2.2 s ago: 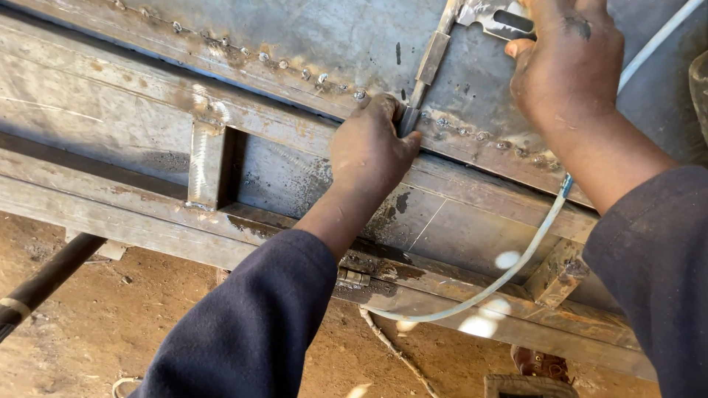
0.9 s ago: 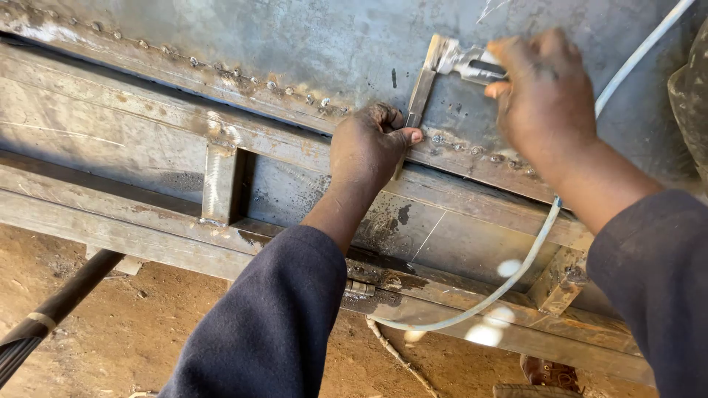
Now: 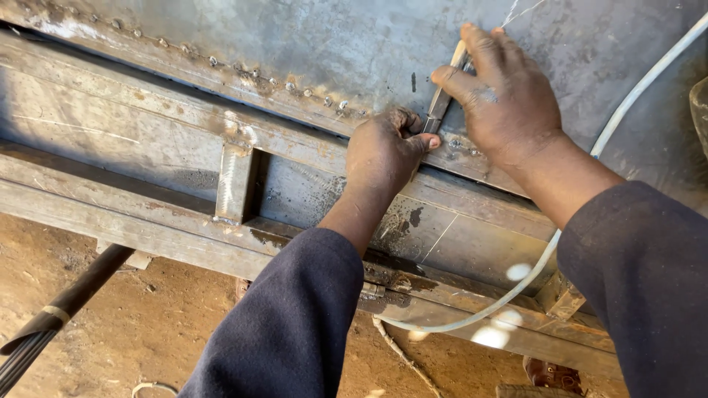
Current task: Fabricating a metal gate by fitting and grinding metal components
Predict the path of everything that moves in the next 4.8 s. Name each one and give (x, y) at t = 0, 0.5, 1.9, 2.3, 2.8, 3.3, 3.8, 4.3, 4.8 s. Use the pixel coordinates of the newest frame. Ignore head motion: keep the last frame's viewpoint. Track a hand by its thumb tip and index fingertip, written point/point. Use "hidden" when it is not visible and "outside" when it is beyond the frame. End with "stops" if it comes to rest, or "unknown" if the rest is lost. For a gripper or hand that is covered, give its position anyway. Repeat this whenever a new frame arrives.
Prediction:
metal sliding bolt latch with slotted hasp: (445, 88) (449, 75) (450, 82) (451, 82) (450, 83) (450, 83) (451, 83) (451, 83) (459, 82)
right hand: (444, 87)/(443, 48) (485, 78)/(477, 10) (507, 150)/(564, 51) (505, 151)/(561, 52) (507, 149)/(564, 51) (507, 151)/(563, 50) (507, 151)/(563, 51) (506, 150)/(563, 51) (517, 146)/(572, 55)

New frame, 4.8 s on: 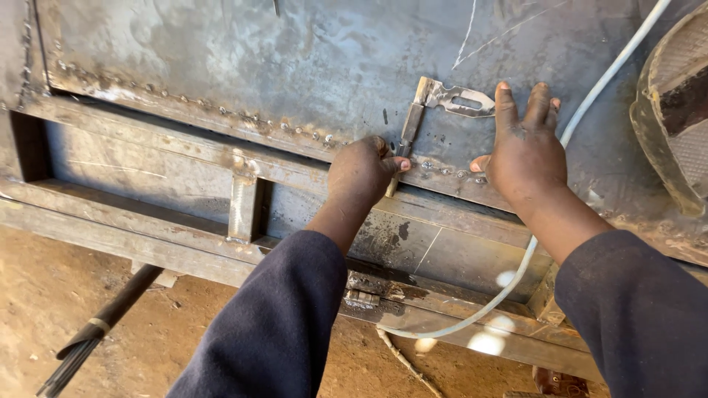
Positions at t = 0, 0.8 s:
right hand: (474, 166)/(506, 88) (473, 114)/(445, 84)

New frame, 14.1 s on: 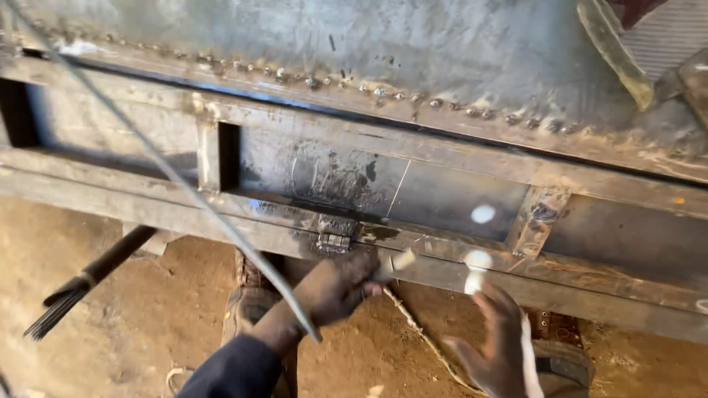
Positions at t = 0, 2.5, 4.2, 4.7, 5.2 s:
metal sliding bolt latch with slotted hasp: (387, 266) outside hidden hidden outside
left hand: (377, 289)/(373, 280) outside outside outside outside
right hand: (424, 339)/(451, 281) outside unknown

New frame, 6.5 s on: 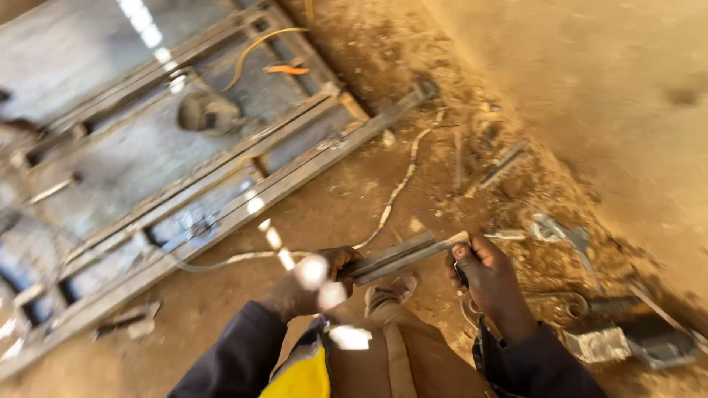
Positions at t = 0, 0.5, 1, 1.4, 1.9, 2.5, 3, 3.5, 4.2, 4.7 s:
metal sliding bolt latch with slotted hasp: (426, 253) (299, 290) (258, 306) (276, 280) (297, 247) (286, 259) (292, 253) (306, 248) (338, 238) (342, 276)
short square steel tube: (387, 255) (223, 340) (165, 391) (201, 342) (250, 283) (255, 286) (261, 274) (284, 269) (319, 260) (322, 305)
left hand: (353, 279)/(356, 272) (225, 368)/(244, 345) outside (228, 376)/(235, 373) (270, 324)/(273, 325) (270, 344)/(281, 335) (271, 331)/(283, 319) (276, 330)/(288, 325) (300, 317)/(312, 317) (304, 356)/(312, 341)
right hand: (458, 245)/(450, 251) (317, 267)/(315, 274) (273, 282)/(276, 288) (293, 259)/(292, 261) (312, 225)/(309, 227) (302, 237)/(297, 243) (313, 230)/(305, 234) (329, 231)/(313, 224) (362, 228)/(359, 225) (364, 259)/(374, 264)

